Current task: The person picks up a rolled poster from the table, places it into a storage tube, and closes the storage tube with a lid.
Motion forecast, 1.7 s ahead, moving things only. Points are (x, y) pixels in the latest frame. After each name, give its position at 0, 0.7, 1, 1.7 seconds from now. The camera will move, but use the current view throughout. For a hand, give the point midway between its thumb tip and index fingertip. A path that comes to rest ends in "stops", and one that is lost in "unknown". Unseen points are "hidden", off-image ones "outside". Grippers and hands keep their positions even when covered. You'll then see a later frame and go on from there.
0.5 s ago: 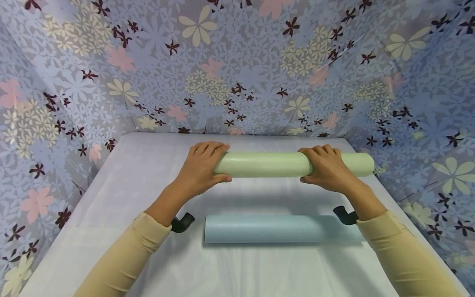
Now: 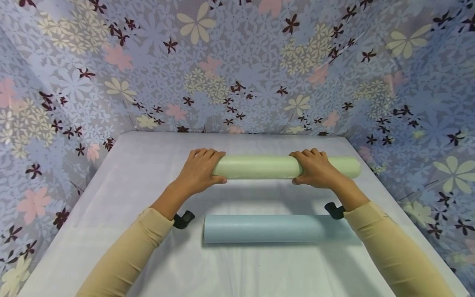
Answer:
light green storage tube: (284, 167) (278, 178) (277, 180) (274, 186)
left hand: (233, 167) (231, 178) (230, 181) (229, 185)
right hand: (297, 169) (289, 179) (288, 182) (287, 186)

